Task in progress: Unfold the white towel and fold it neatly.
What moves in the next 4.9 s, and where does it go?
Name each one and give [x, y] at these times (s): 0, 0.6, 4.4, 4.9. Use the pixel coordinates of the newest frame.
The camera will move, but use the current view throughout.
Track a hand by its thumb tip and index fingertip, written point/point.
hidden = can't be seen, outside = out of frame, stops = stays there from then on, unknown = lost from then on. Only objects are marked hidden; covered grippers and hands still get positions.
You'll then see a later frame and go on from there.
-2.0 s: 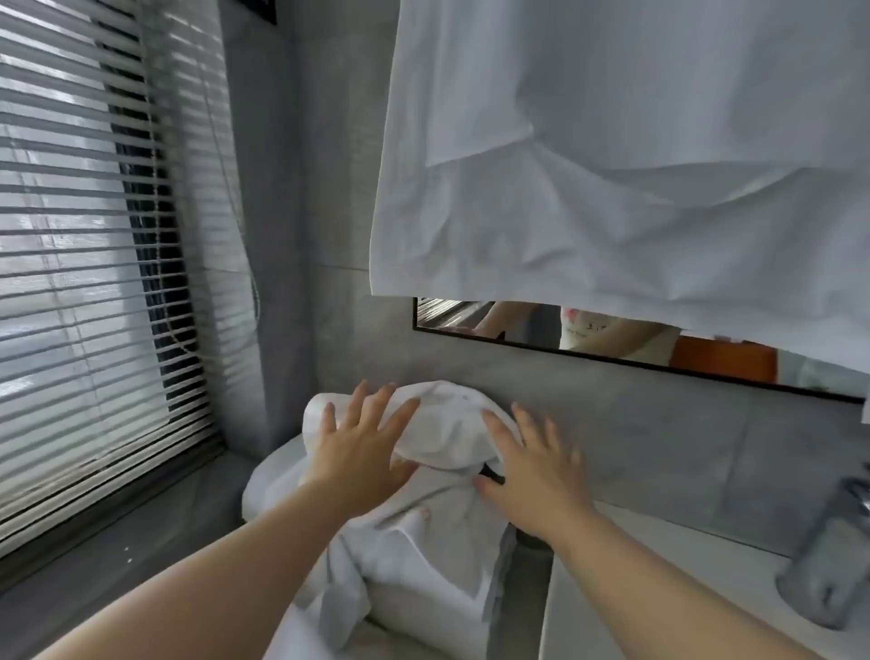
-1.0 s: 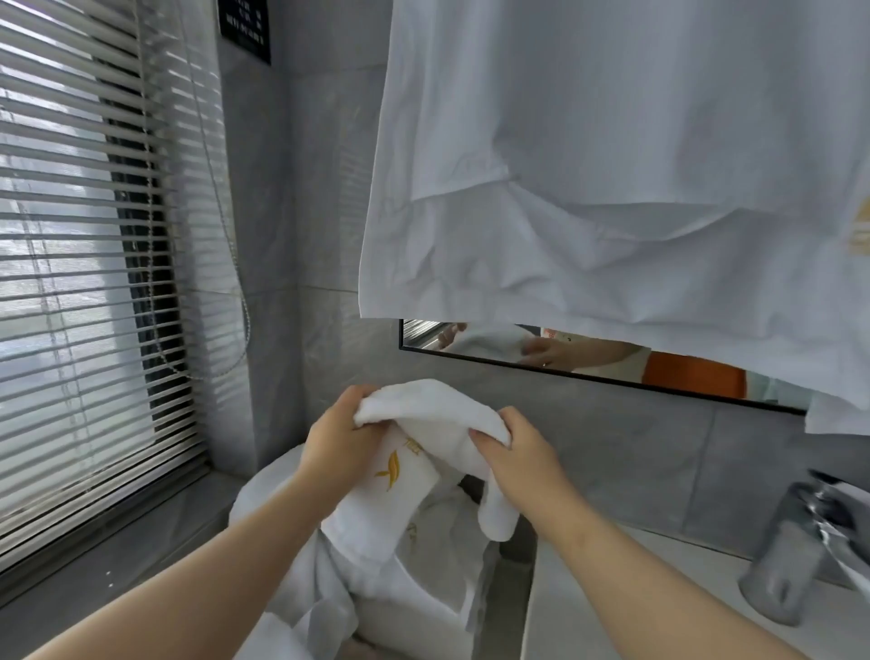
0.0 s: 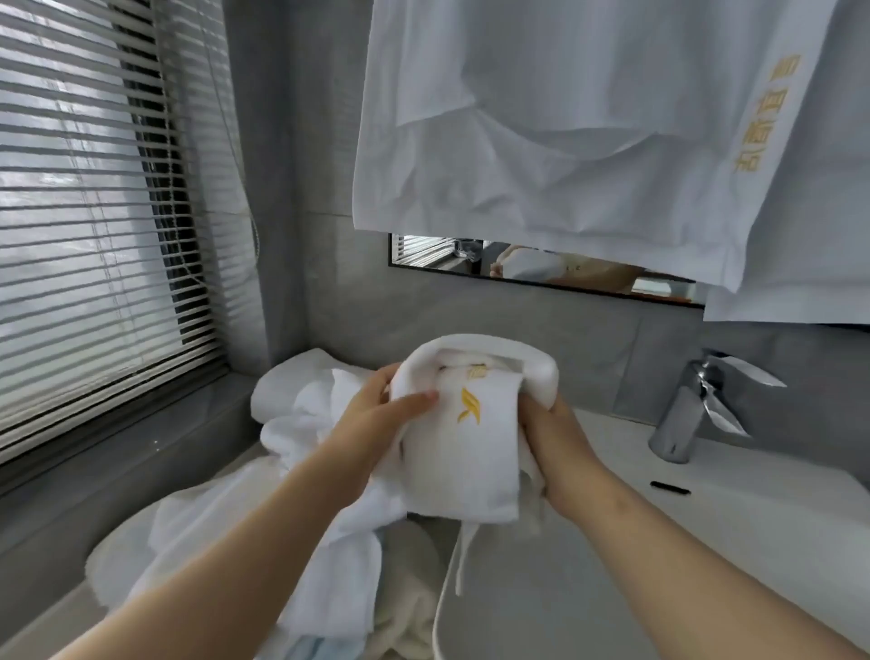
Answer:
white towel with gold logo: [465, 435] [583, 637] outside outside
left hand: [443, 396]/[428, 367] [547, 574]/[549, 566] unknown
right hand: [497, 391]/[482, 381] [630, 570]/[608, 589] outside unknown

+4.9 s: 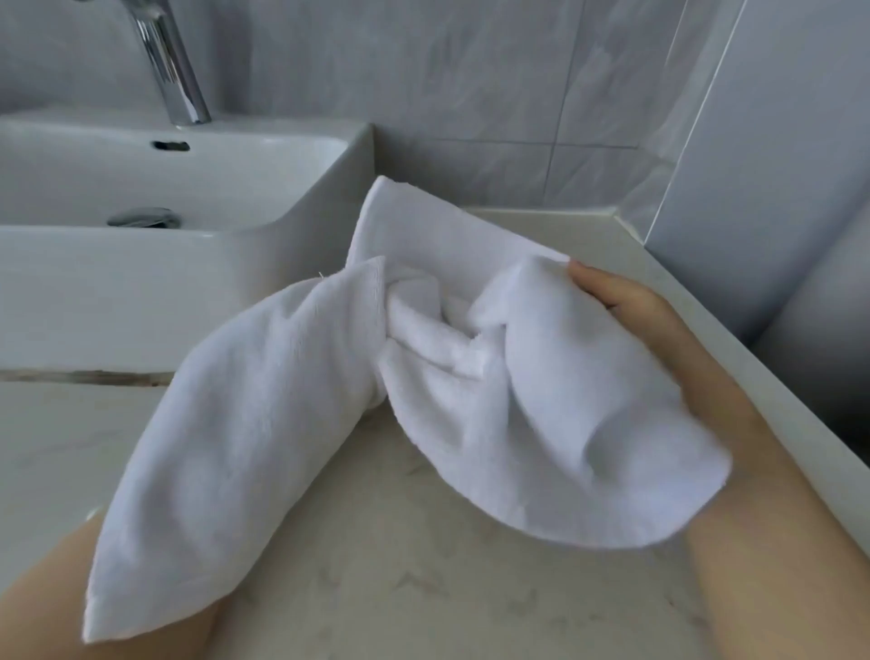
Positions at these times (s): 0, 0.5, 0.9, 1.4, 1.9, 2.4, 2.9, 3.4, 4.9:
white towel with gold logo: [429, 380] [430, 381] [410, 386] [424, 402] [451, 428] [463, 400] [466, 367] [453, 384] [499, 400]

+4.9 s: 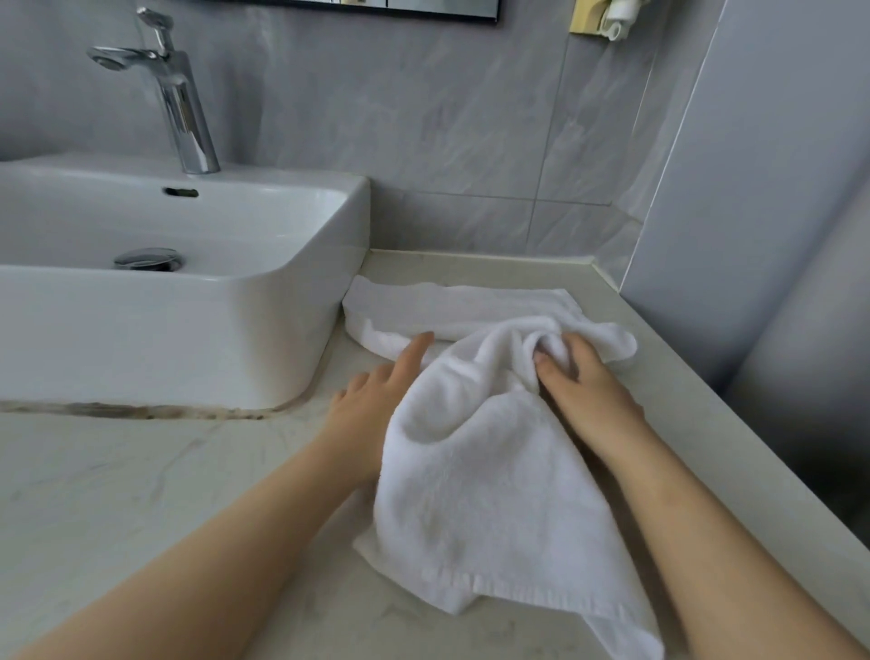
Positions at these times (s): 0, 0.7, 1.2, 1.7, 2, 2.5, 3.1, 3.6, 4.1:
white towel with gold logo: [483, 435] [467, 430] [494, 414] [464, 465] [473, 459] [477, 463] [478, 445] [488, 445] [484, 451]
right hand: [531, 345]/[549, 327] [489, 382]/[499, 333] [577, 350]/[571, 366] [564, 367]/[560, 380] [548, 379]/[571, 414] [540, 363]/[549, 360] [500, 358]/[517, 328] [574, 338]/[572, 355] [526, 398]/[538, 420]

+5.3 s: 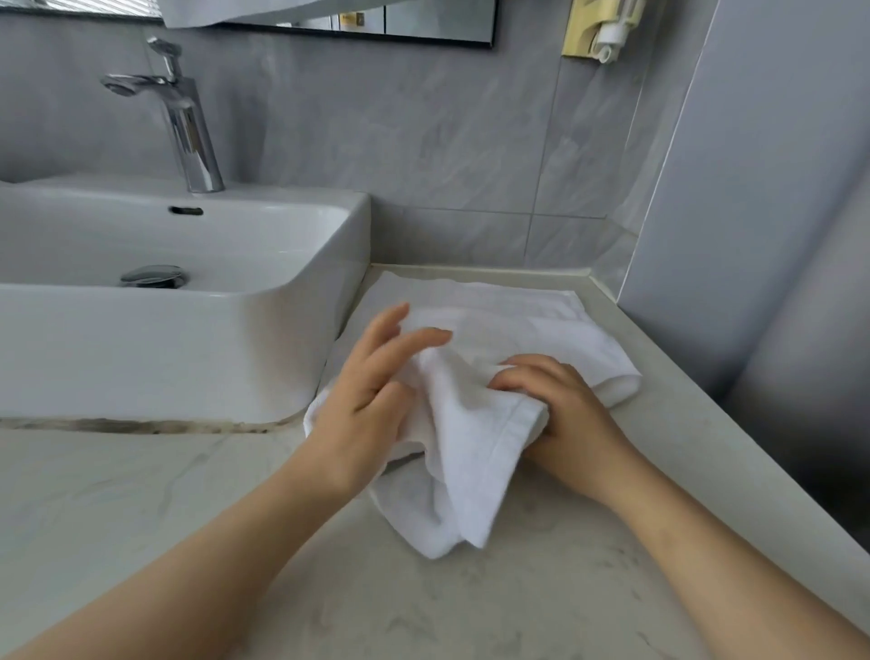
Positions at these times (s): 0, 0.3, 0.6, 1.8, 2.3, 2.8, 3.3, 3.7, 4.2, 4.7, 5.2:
white towel with gold logo: [469, 388] [474, 391] [465, 379] [460, 388] [482, 389] [491, 469] [486, 489] [487, 485] [497, 456] [490, 438] [506, 452]
left hand: [411, 375]/[450, 328] [465, 428]/[443, 401] [382, 342]/[374, 368] [364, 315]/[415, 364] [377, 396]/[358, 403] [419, 435]/[408, 441] [375, 364]/[375, 377] [380, 371]/[345, 369] [360, 298]/[369, 305] [363, 330]/[353, 309] [391, 321]/[384, 338]
right hand: [504, 424]/[483, 396] [523, 415]/[539, 417] [563, 335]/[600, 366] [582, 334]/[580, 330] [643, 321]/[642, 284] [583, 401]/[596, 401] [591, 392]/[605, 402] [584, 397]/[606, 406] [640, 301]/[628, 298] [606, 358]/[602, 366] [606, 312]/[609, 332]

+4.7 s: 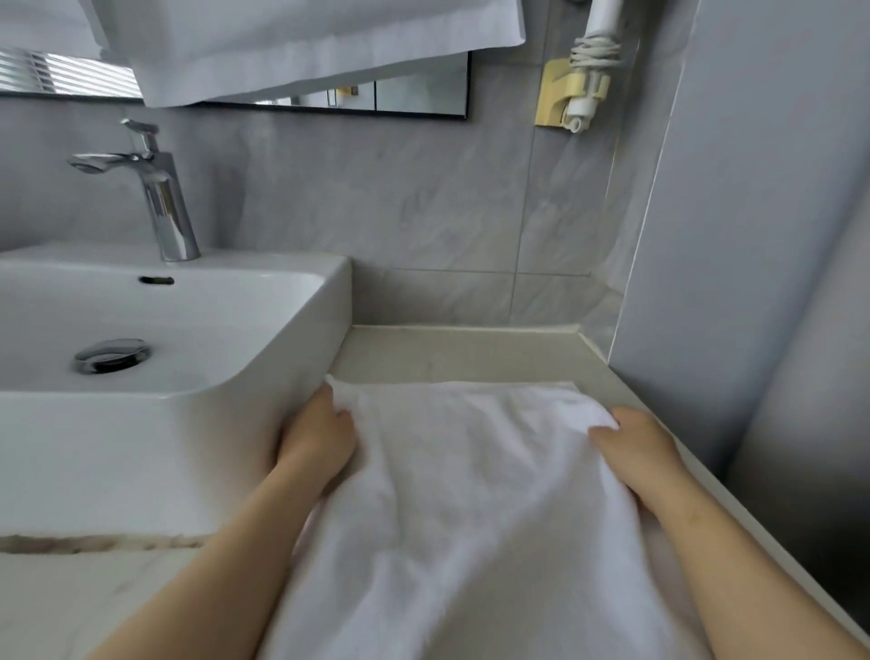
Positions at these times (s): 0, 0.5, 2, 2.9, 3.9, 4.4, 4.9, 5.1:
white towel with gold logo: [476, 531] [493, 549] [490, 535] [479, 535] [479, 528] [480, 528] [489, 535] [491, 549]
left hand: [335, 408]/[326, 383] [365, 397]/[358, 416] [374, 395]/[375, 400] [387, 392]/[380, 399] [365, 377]/[355, 382] [366, 384]/[357, 384] [359, 386]/[359, 393] [363, 389]/[357, 362]
right hand: [599, 433]/[596, 443] [595, 383]/[601, 403] [622, 407]/[624, 408] [605, 415]/[613, 418] [603, 410]/[617, 413] [612, 400]/[612, 405] [617, 398]/[624, 409] [629, 394]/[620, 409]

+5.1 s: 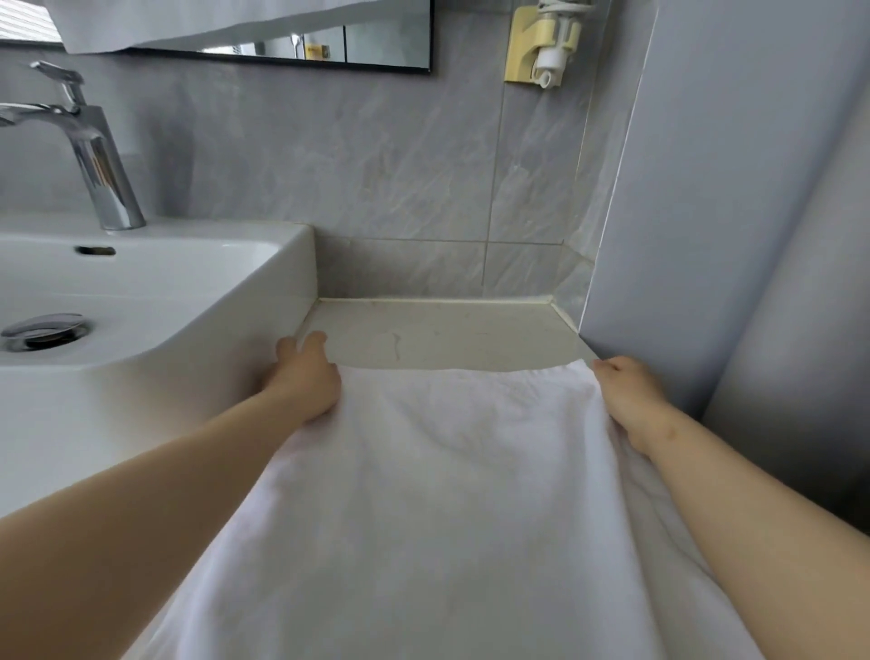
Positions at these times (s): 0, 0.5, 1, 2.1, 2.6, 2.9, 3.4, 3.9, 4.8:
white towel with gold logo: [455, 517] [473, 547] [440, 491] [439, 497] [439, 514] [438, 521] [443, 534] [445, 515] [443, 510]
left hand: [324, 361]/[319, 333] [437, 559]/[413, 473] [411, 492]/[407, 433] [429, 547]/[418, 470] [174, 520]/[207, 476] [176, 552]/[145, 623] [306, 512]/[317, 433] [438, 455]/[430, 412] [387, 396]/[359, 363]
right hand: [594, 361]/[586, 376] [553, 522]/[555, 467] [593, 453]/[584, 441] [741, 595]/[720, 560] [481, 570]/[486, 513] [487, 576]/[486, 522] [483, 603]/[479, 562] [463, 457]/[465, 419] [493, 386]/[535, 360]

